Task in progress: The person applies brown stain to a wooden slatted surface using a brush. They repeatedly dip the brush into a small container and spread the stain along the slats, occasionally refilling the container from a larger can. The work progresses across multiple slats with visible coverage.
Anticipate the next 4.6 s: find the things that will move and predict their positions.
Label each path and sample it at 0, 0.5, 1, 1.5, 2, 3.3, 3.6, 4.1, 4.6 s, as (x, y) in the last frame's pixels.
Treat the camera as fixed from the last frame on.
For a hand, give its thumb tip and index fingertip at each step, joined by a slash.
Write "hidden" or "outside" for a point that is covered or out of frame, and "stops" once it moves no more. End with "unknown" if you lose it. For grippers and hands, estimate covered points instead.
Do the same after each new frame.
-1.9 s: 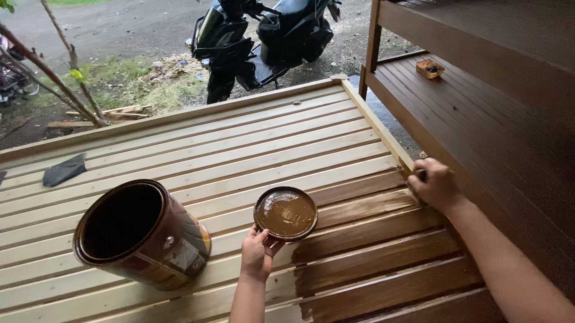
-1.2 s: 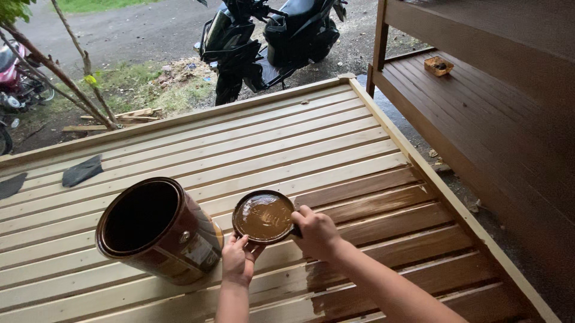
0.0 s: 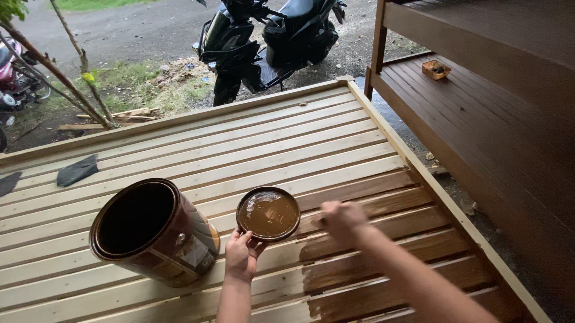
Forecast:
round paint can lid: (268, 214) (270, 210) (266, 210) (258, 211) (262, 209) (282, 209) (277, 210) (259, 214) (252, 215)
paintbrush: (323, 221) (387, 182) (344, 200) (359, 180) (339, 207) (295, 207) (363, 174) (306, 213) (363, 204)
left hand: (248, 231)/(250, 220) (250, 227)/(251, 216) (246, 226)/(248, 216) (238, 228)/(239, 216) (243, 226)/(245, 216) (265, 224)/(268, 214) (258, 228)/(261, 216) (238, 234)/(241, 223) (232, 236)/(233, 224)
right hand: (323, 214)/(339, 218) (374, 173)/(384, 181) (337, 194)/(354, 199) (349, 172)/(358, 177) (340, 206)/(352, 204) (296, 197)/(297, 198) (369, 152)/(371, 163) (305, 203)/(316, 210) (373, 173)/(374, 187)

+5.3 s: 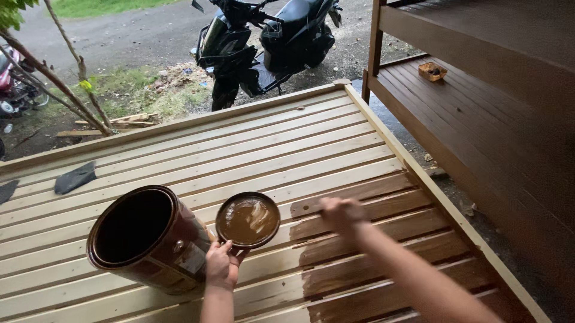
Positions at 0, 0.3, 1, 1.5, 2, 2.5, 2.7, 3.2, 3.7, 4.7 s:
round paint can lid: (247, 220) (242, 223) (257, 213) (255, 213) (255, 210) (248, 211) (252, 212) (259, 210) (264, 206) (250, 209)
paintbrush: (325, 214) (309, 213) (413, 165) (416, 170) (388, 186) (316, 198) (330, 202) (363, 197) (412, 184) (368, 199)
left hand: (229, 240)/(229, 226) (223, 242)/(224, 230) (238, 232)/(240, 220) (235, 235)/(237, 221) (236, 231)/(236, 218) (228, 232)/(228, 219) (233, 232)/(233, 219) (240, 230)/(240, 217) (244, 227)/(244, 214) (231, 231)/(231, 217)
right hand: (321, 205)/(336, 213) (303, 200)/(304, 198) (403, 159)/(414, 166) (408, 161)/(416, 166) (387, 174)/(394, 179) (319, 201)/(319, 200) (336, 202)/(335, 201) (367, 191)/(368, 192) (416, 174)/(415, 173) (362, 188)/(373, 194)

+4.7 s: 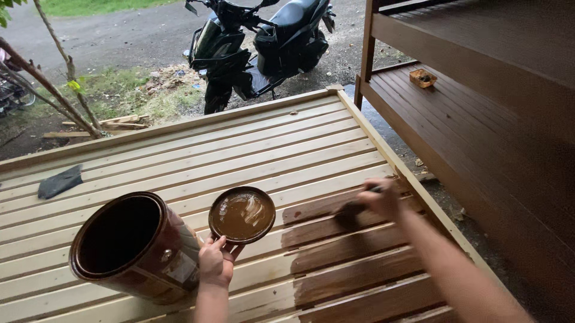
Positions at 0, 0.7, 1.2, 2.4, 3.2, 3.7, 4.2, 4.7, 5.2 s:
round paint can lid: (242, 214) (247, 212) (252, 207) (250, 210) (242, 211) (236, 212) (236, 214) (245, 212) (230, 217)
paintbrush: (359, 205) (416, 184) (411, 186) (395, 194) (394, 195) (300, 234) (330, 201) (411, 177) (296, 221)
left hand: (222, 237)/(222, 222) (226, 233)/(228, 221) (231, 227)/(234, 214) (230, 231)/(231, 218) (222, 232)/(224, 220) (216, 234)/(217, 220) (216, 235)/(217, 224) (226, 232)/(227, 221) (210, 239)/(210, 225)
right hand: (354, 194)/(364, 199) (421, 175)/(423, 179) (418, 174)/(418, 175) (378, 195)/(382, 194) (369, 208)/(377, 207) (296, 224)/(303, 222) (335, 187)/(338, 190) (405, 165)/(413, 166) (284, 215)/(291, 214)

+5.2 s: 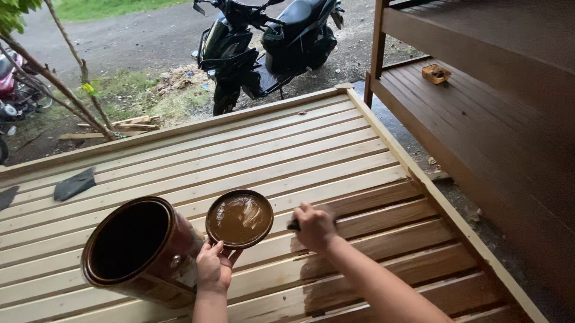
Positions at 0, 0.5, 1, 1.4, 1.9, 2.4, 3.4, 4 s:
round paint can lid: (239, 219) (246, 220) (253, 224) (238, 238) (255, 242) (251, 252) (272, 254) (267, 232)
paintbrush: (305, 223) (362, 209) (389, 203) (312, 233) (438, 222) (337, 272) (491, 245) (425, 172)
left hand: (219, 241)/(219, 227) (227, 242)/(226, 228) (231, 248)/(233, 233) (216, 264)/(218, 249) (232, 269)/(233, 252) (227, 277)/(229, 260) (248, 278)/(251, 261) (248, 256)/(248, 242)
right hand: (293, 217)/(300, 216) (367, 189)/(374, 191) (375, 194)/(375, 187) (309, 217)/(317, 219) (438, 199)/(445, 203) (329, 258)/(336, 259) (480, 231)/(495, 235) (419, 165)/(426, 159)

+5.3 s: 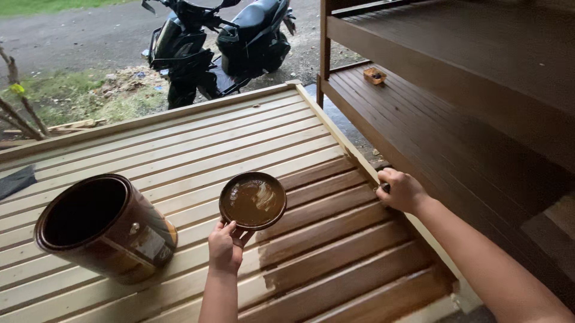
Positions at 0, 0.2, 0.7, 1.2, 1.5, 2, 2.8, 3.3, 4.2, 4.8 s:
round paint can lid: (252, 201) (259, 203) (277, 199) (271, 192) (257, 189) (257, 188) (282, 189) (299, 192) (261, 185) (265, 182)
paintbrush: (384, 188) (394, 204) (426, 235) (418, 171) (375, 147) (369, 156) (414, 204) (451, 242) (368, 150) (373, 165)
left hand: (232, 221)/(234, 210) (238, 223)/(240, 211) (254, 218)/(258, 207) (249, 209)/(252, 198) (236, 207)/(237, 196) (236, 206)/(237, 194) (258, 207)/(261, 194) (274, 207)/(277, 196) (240, 204)/(241, 192) (243, 200)/(245, 188)
right hand: (379, 188)/(381, 181) (391, 203)/(395, 198) (419, 232)/(424, 225) (423, 159)/(424, 159) (380, 139)/(385, 140) (377, 147)/(381, 149) (421, 193)/(428, 196) (464, 228)/(472, 231) (372, 145)/(376, 145) (379, 160)/(383, 160)

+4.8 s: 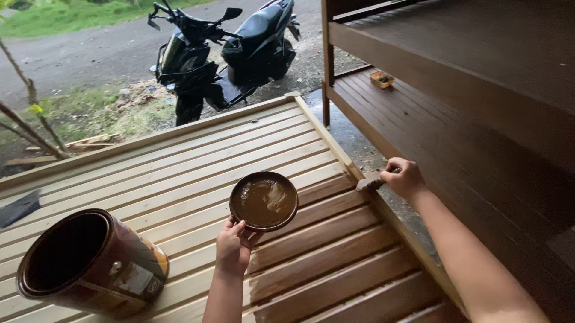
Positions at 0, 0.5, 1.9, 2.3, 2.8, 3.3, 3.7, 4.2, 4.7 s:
round paint can lid: (263, 201) (288, 207) (329, 223) (316, 212) (288, 207) (299, 207) (314, 216) (310, 210) (280, 203)
paintbrush: (377, 179) (420, 227) (385, 234) (411, 181) (375, 168) (404, 204) (448, 252) (468, 235) (400, 171)
left hand: (240, 221)/(243, 208) (263, 226)/(267, 213) (304, 236)/(308, 225) (291, 226)/(296, 218) (263, 224)/(269, 213) (273, 224)/(278, 215) (287, 232)/(292, 220) (281, 226)/(287, 217) (256, 220)/(260, 211)
right hand: (384, 174)/(389, 174) (433, 217)/(437, 220) (397, 225)/(404, 226) (433, 166)/(432, 172) (382, 160)/(386, 161) (411, 197)/(419, 197) (456, 244)/(466, 243) (466, 218)/(474, 227) (414, 151)/(415, 157)

